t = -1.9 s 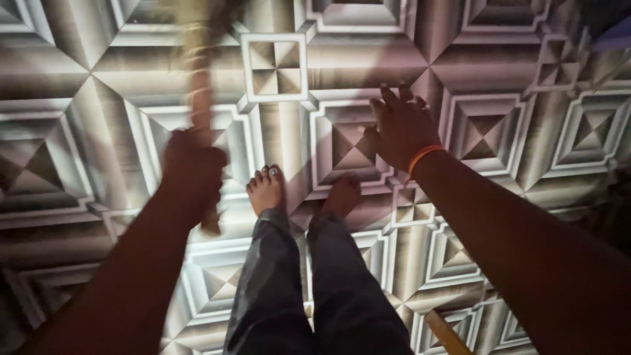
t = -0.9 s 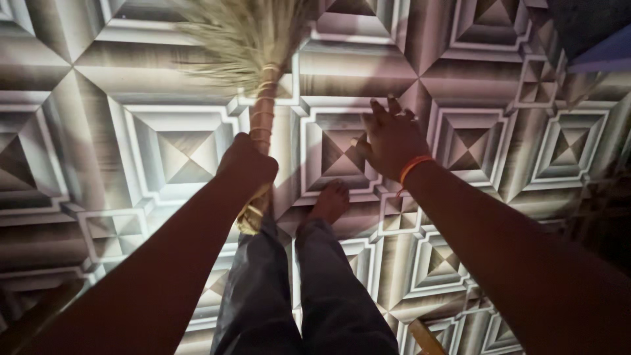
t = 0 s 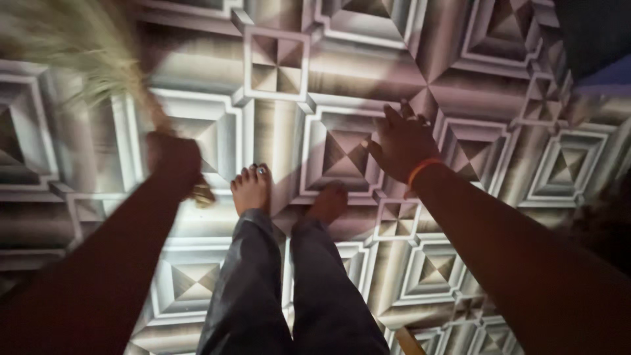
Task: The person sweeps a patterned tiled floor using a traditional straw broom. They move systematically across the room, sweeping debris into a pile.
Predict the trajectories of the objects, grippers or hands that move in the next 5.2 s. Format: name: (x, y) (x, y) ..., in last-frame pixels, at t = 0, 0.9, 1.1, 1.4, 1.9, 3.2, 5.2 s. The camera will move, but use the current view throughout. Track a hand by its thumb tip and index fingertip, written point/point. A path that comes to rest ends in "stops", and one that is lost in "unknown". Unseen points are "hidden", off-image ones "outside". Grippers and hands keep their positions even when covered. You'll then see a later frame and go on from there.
straw broom: (133, 84) (39, 166) (164, 155) (269, 131) (125, 225) (206, 208) outside
left hand: (192, 153)/(170, 143) (131, 230)/(125, 231) (206, 234)/(189, 230) (301, 225)/(264, 213) (195, 319)/(187, 313) (241, 295)/(235, 292) (79, 132)/(65, 121)
right hand: (368, 141)/(379, 117) (377, 155)/(393, 133) (370, 160)/(386, 139) (354, 161)/(364, 136) (365, 174)/(374, 150) (365, 172)/(376, 149) (332, 83)/(348, 40)

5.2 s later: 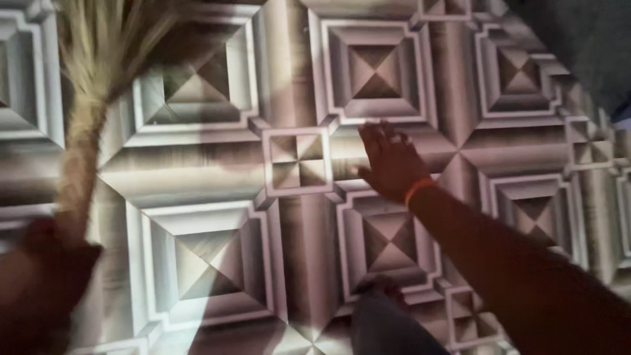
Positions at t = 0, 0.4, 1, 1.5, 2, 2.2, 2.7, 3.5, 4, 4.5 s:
straw broom: (87, 113) (51, 49) (127, 80) (25, 102) (122, 111) (129, 80) (153, 50) (146, 113) (95, 89) (95, 89)
left hand: (86, 290)/(72, 280) (65, 184)/(46, 170) (88, 130)/(74, 122) (67, 171)/(44, 166) (125, 181)/(98, 172) (127, 148)/(94, 144) (159, 84)/(145, 83) (159, 167)/(147, 162) (122, 154)/(98, 142) (116, 150)/(97, 140)
right hand: (356, 175)/(362, 132) (324, 124)/(312, 89) (307, 120)/(285, 86) (304, 115)/(296, 76) (288, 130)/(277, 96) (299, 127)/(281, 95) (243, 116)/(225, 74) (241, 111)/(245, 65) (242, 115)/(244, 71) (243, 114)/(248, 73)

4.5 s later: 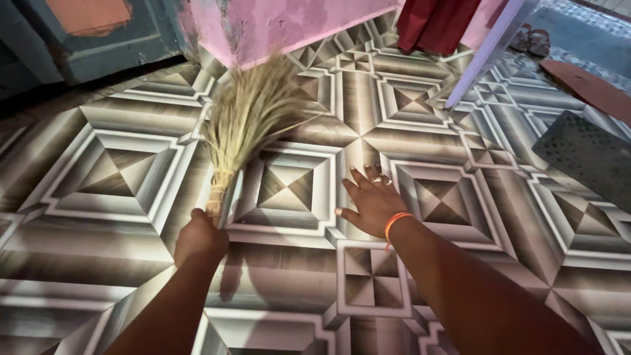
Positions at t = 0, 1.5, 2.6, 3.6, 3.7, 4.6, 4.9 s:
straw broom: (223, 177) (247, 197) (257, 187) (252, 172) (232, 166) (263, 179) (222, 205)
left hand: (216, 229)/(203, 220) (239, 249)/(225, 238) (251, 245)/(238, 232) (255, 227)/(242, 225) (240, 220)/(218, 213) (246, 235)/(234, 221) (222, 249)/(211, 242)
right hand: (338, 212)/(346, 180) (337, 209)/(348, 177) (326, 228)/(329, 189) (331, 217)/(336, 180) (335, 220)/(339, 182) (337, 216)/(348, 182) (342, 216)/(354, 183)

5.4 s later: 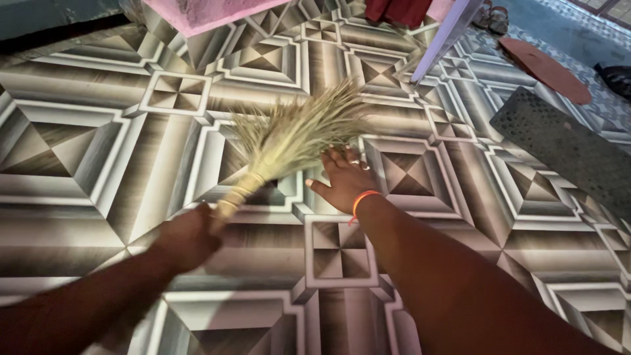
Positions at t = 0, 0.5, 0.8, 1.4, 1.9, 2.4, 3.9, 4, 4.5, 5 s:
straw broom: (253, 178) (158, 193) (216, 183) (222, 158) (189, 153) (241, 167) (180, 137) (163, 151) (245, 175) (180, 164)
left hand: (214, 244)/(205, 229) (138, 260)/(123, 240) (188, 231)/(178, 219) (209, 199)/(187, 187) (193, 183)/(166, 181) (232, 203)/(210, 205) (195, 189)/(187, 196) (186, 196)/(177, 201) (244, 238)/(240, 241) (191, 210)/(187, 217)
right hand: (309, 184)/(324, 152) (311, 185)/(327, 153) (307, 188)/(323, 157) (320, 196)/(332, 164) (324, 194)/(336, 162) (312, 189)/(324, 157) (316, 189)/(327, 160) (316, 190)/(329, 160) (312, 188)/(325, 158) (321, 187)/(334, 157)

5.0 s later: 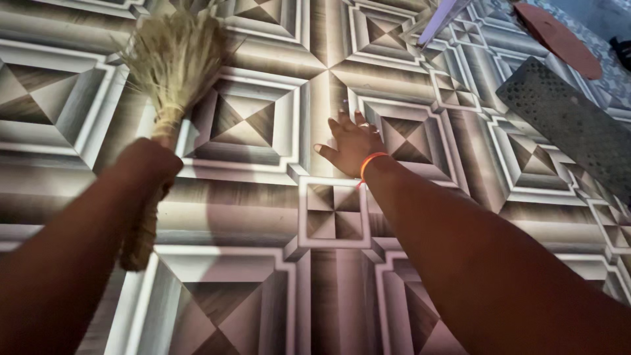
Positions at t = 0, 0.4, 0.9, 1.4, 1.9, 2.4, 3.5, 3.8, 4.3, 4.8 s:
straw broom: (169, 116) (226, 121) (184, 128) (221, 99) (210, 141) (204, 80) (177, 111) (240, 154) (201, 86) (260, 139)
left hand: (181, 166)/(177, 173) (202, 175)/(196, 177) (180, 179)/(167, 188) (182, 163)/(177, 159) (180, 195)/(173, 197) (165, 139)/(159, 145) (170, 165)/(165, 173) (223, 201)/(215, 208) (190, 151)/(183, 154) (232, 189)/(225, 195)
right hand: (317, 149)/(332, 119) (310, 146)/(326, 116) (317, 148)/(332, 119) (313, 144)/(328, 115) (313, 143)/(329, 117) (315, 141)/(332, 113) (315, 141)/(333, 112) (309, 141)/(329, 111) (313, 138)/(332, 107) (307, 136)/(326, 106)

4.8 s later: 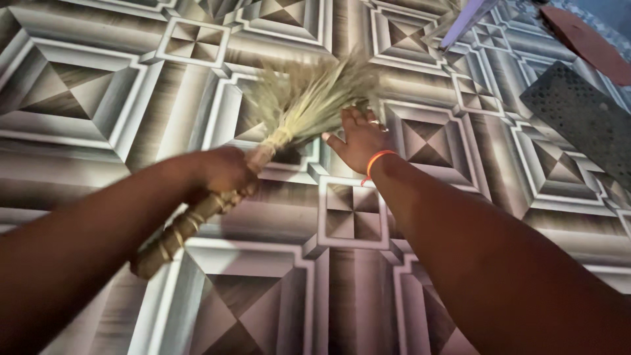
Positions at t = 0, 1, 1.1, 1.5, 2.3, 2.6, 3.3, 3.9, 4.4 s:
straw broom: (279, 138) (283, 119) (267, 99) (223, 125) (249, 103) (208, 107) (247, 91) (276, 154) (208, 117)
left hand: (251, 186)/(243, 192) (258, 174)/(250, 178) (243, 160)/(235, 162) (208, 175)/(202, 184) (218, 160)/(214, 155) (199, 159)/(192, 167) (217, 153)/(211, 154) (249, 209)/(238, 213) (200, 168)/(192, 173)
right hand: (325, 136)/(344, 107) (326, 134)/(351, 105) (325, 132)/(349, 105) (329, 136)/(351, 110) (324, 136)/(346, 109) (331, 138)/(353, 113) (334, 129)/(357, 105) (327, 133)/(349, 106) (334, 137)/(356, 112)

